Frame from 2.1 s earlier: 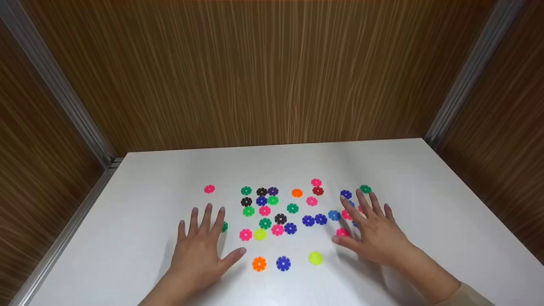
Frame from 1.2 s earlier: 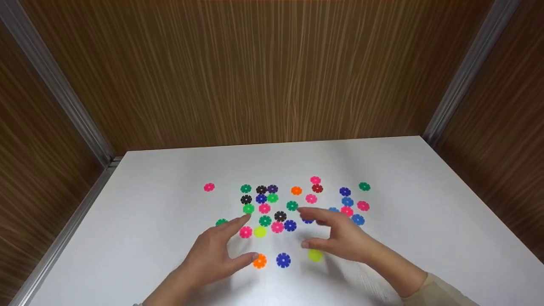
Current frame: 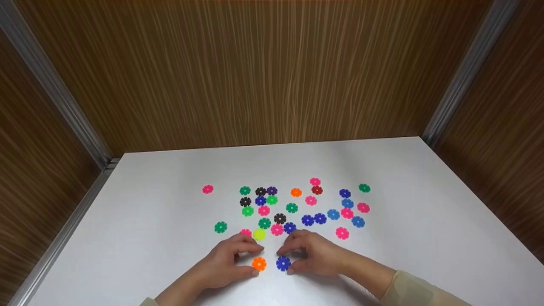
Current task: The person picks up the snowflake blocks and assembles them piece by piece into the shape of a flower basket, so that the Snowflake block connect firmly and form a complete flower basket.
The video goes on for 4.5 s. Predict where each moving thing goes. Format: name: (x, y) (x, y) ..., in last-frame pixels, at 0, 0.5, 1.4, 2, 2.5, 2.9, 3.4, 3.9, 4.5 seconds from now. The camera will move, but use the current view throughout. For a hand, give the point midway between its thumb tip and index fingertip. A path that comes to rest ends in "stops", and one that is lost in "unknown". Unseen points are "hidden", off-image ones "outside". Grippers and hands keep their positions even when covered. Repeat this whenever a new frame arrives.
orange snowflake block: (258, 264) (258, 264) (277, 233) (282, 235) (282, 242) (284, 241) (283, 241) (274, 233) (275, 233)
dark blue snowflake block: (283, 263) (284, 264) (295, 228) (292, 227) (292, 234) (293, 234) (292, 232) (278, 225) (278, 226)
left hand: (268, 257) (268, 262) (285, 226) (290, 231) (290, 236) (293, 238) (290, 236) (283, 230) (283, 231)
right hand: (286, 261) (286, 260) (300, 227) (298, 225) (297, 232) (297, 232) (299, 230) (315, 256) (317, 259)

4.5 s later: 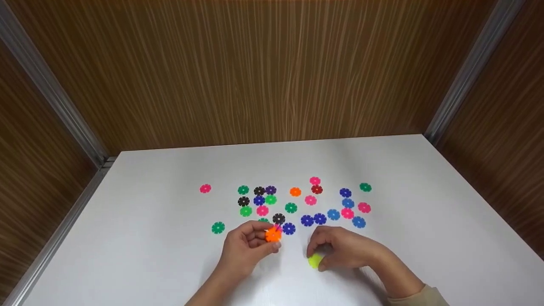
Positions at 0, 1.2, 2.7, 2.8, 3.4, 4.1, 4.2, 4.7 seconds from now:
orange snowflake block: (273, 235) (281, 245) (274, 234) (275, 232) (278, 236) (268, 227) stops
dark blue snowflake block: (276, 227) (284, 237) (276, 226) (276, 225) (276, 227) (267, 218) stops
yellow snowflake block: (315, 261) (290, 242) (284, 229) (284, 226) (283, 227) (275, 218) stops
dark blue snowflake block: (307, 220) (307, 220) (289, 233) (290, 231) (290, 231) (279, 223) stops
left hand: (282, 232) (289, 241) (283, 230) (283, 230) (286, 233) (278, 225) (275, 223) (274, 223)
right hand: (316, 260) (294, 239) (292, 232) (292, 231) (294, 231) (299, 224) (299, 223) (291, 230)

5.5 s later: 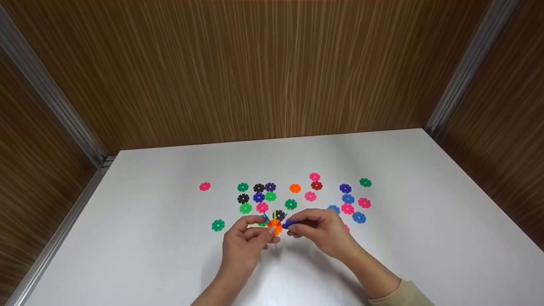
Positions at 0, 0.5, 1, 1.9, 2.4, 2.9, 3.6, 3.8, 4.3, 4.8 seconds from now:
orange snowflake block: (275, 227) (276, 228) (278, 230) (269, 224) (277, 228) (278, 229) (260, 218) stops
dark blue snowflake block: (266, 218) (267, 220) (268, 224) (259, 216) (265, 226) (265, 231) (248, 221) stops
yellow snowflake block: (275, 216) (275, 216) (275, 218) (268, 214) (271, 217) (269, 221) (249, 212) stops
dark blue snowflake block: (283, 218) (284, 218) (284, 220) (277, 216) (278, 217) (277, 217) (257, 207) stops
dark blue snowflake block: (287, 224) (289, 226) (289, 228) (283, 223) (284, 221) (286, 220) (267, 207) stops
dark blue snowflake block: hidden hidden hidden (316, 229) (289, 227) (291, 226) (271, 214) stops
pink snowflake block: (276, 228) (276, 228) (276, 228) (276, 228) (276, 228) (276, 228) (276, 228) (276, 228) (275, 232) (284, 235)
left hand: (275, 223) (278, 226) (279, 229) (270, 221) (276, 219) (280, 227) (264, 216) stops
right hand: (292, 223) (293, 224) (292, 228) (315, 228) (294, 226) (294, 223) (292, 218) (283, 222) (279, 229) (288, 232)

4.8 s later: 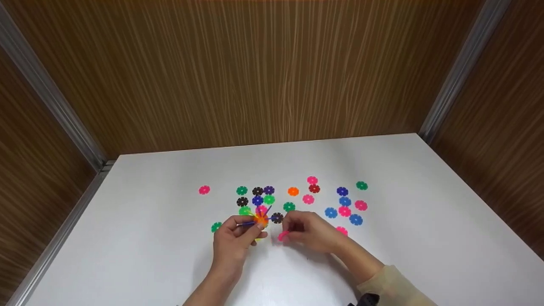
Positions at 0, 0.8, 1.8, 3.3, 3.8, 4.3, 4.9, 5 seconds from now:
orange snowflake block: (261, 221) (274, 227) (274, 229) (254, 215) (257, 218) (270, 221) stops
dark blue snowflake block: (247, 224) (262, 232) hidden hidden hidden hidden (272, 237) (272, 237)
yellow snowflake block: (251, 215) (263, 222) (261, 231) (242, 221) (246, 223) (260, 227) (263, 231) (263, 231)
dark blue snowflake block: (258, 211) (268, 217) (263, 223) (240, 214) (245, 216) (258, 219) (260, 224) (260, 225)
dark blue snowflake block: (268, 211) (276, 217) (272, 217) hidden (250, 209) (263, 213) stops
dark blue snowflake block: (271, 218) (285, 221) hidden (255, 206) (258, 208) (272, 210) stops
pink snowflake block: (283, 236) (286, 225) (286, 223) (263, 209) (266, 211) (280, 214) stops
left hand: (263, 218) (272, 221) (277, 224) (258, 213) (261, 214) (271, 219) (274, 223) (273, 223)
right hand: (287, 234) (293, 223) (295, 220) (283, 213) (284, 223) stops

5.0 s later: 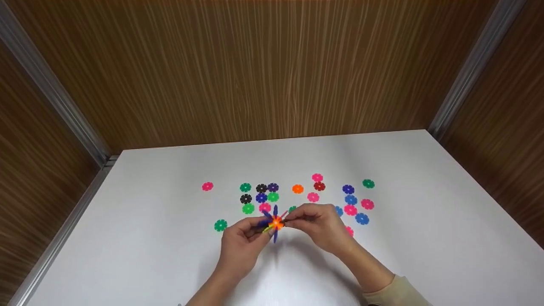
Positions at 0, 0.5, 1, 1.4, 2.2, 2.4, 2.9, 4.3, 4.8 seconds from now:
orange snowflake block: (276, 223) (245, 201) (250, 204) (270, 215) (272, 217) (271, 217) (273, 221) (262, 219) (267, 226)
dark blue snowflake block: (275, 236) (245, 214) (250, 217) (271, 227) (278, 227) (279, 226) (283, 230) (266, 230) (268, 238)
yellow snowflake block: (267, 230) (238, 208) (243, 211) (264, 224) (268, 229) (270, 228) (273, 232) (258, 230) (260, 236)
dark blue snowflake block: (264, 224) (233, 204) (238, 207) (258, 217) (259, 216) (260, 218) (263, 222) (251, 215) (256, 219)
dark blue snowflake block: (267, 214) (235, 198) (239, 199) (260, 209) (263, 208) (263, 208) (265, 213) (257, 208) (261, 214)
dark blue snowflake block: (275, 211) (243, 192) (247, 195) (267, 203) hidden hidden hidden hidden hidden
pink snowflake block: (285, 214) (251, 192) (256, 196) (276, 206) (272, 206) (270, 206) (272, 210) (267, 211) (274, 217)
dark brown snowflake block: (288, 222) (258, 198) (262, 201) (282, 212) (280, 208) (280, 208) (282, 212) (274, 215) (279, 224)
dark green snowflake block: (266, 222) (266, 222) (273, 221) (285, 216) (284, 216) (282, 215) (282, 219) (273, 223) (277, 232)
left hand: (277, 222) (246, 204) (251, 206) (271, 215) (271, 221) (272, 222) (276, 225) (261, 211) (267, 215)
right hand: (290, 219) (273, 216) (275, 219) (288, 216) (287, 214) (288, 214) (289, 217) (295, 207) (295, 206)

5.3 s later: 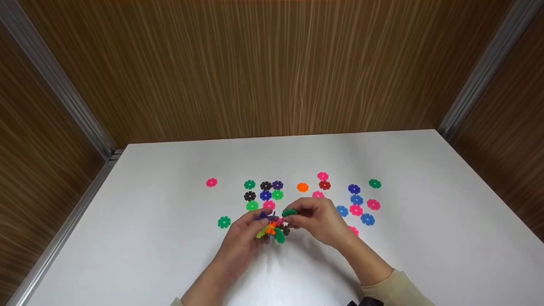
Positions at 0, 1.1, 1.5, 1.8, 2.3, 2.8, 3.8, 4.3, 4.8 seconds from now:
orange snowflake block: (271, 228) (275, 244) (276, 245) (252, 226) (242, 219) (265, 230) (265, 238) (231, 213) (237, 215)
dark blue snowflake block: hidden (267, 254) (268, 255) (245, 239) (239, 231) (265, 244) (264, 249) (233, 224) (239, 227)
yellow snowflake block: (261, 234) hidden hidden hidden hidden (256, 241) (256, 247) (222, 222) (229, 224)
pink snowflake block: (280, 222) (284, 235) (286, 238) (262, 216) (250, 207) (271, 217) hidden hidden hidden
dark brown snowflake block: (285, 230) (285, 247) (287, 249) (263, 226) (254, 217) (276, 227) (277, 233) (240, 206) (247, 209)
dark green snowflake block: (280, 236) (279, 253) (280, 255) (258, 234) (266, 235) (275, 236) (274, 242) (241, 214) (248, 218)
dark green snowflake block: (290, 213) (282, 222) (279, 224) (257, 203) (243, 195) (258, 209) (264, 214) (222, 190) (229, 193)
yellow snowflake block: (263, 233) (263, 233) (263, 233) (263, 233) (266, 234) (282, 212) (276, 218) (237, 191) (244, 194)
pink snowflake block: (249, 232) (249, 232) (249, 232) (249, 232) (249, 232) (249, 232) (249, 232) (249, 232) (261, 236)
left hand: (274, 212) (283, 225) (284, 225) (260, 207) (248, 200) (269, 213) (275, 217) (238, 195) (242, 197)
right hand: (289, 215) (285, 217) (284, 216) (285, 207) (270, 230) (288, 207) (280, 211) (259, 221) (259, 232)

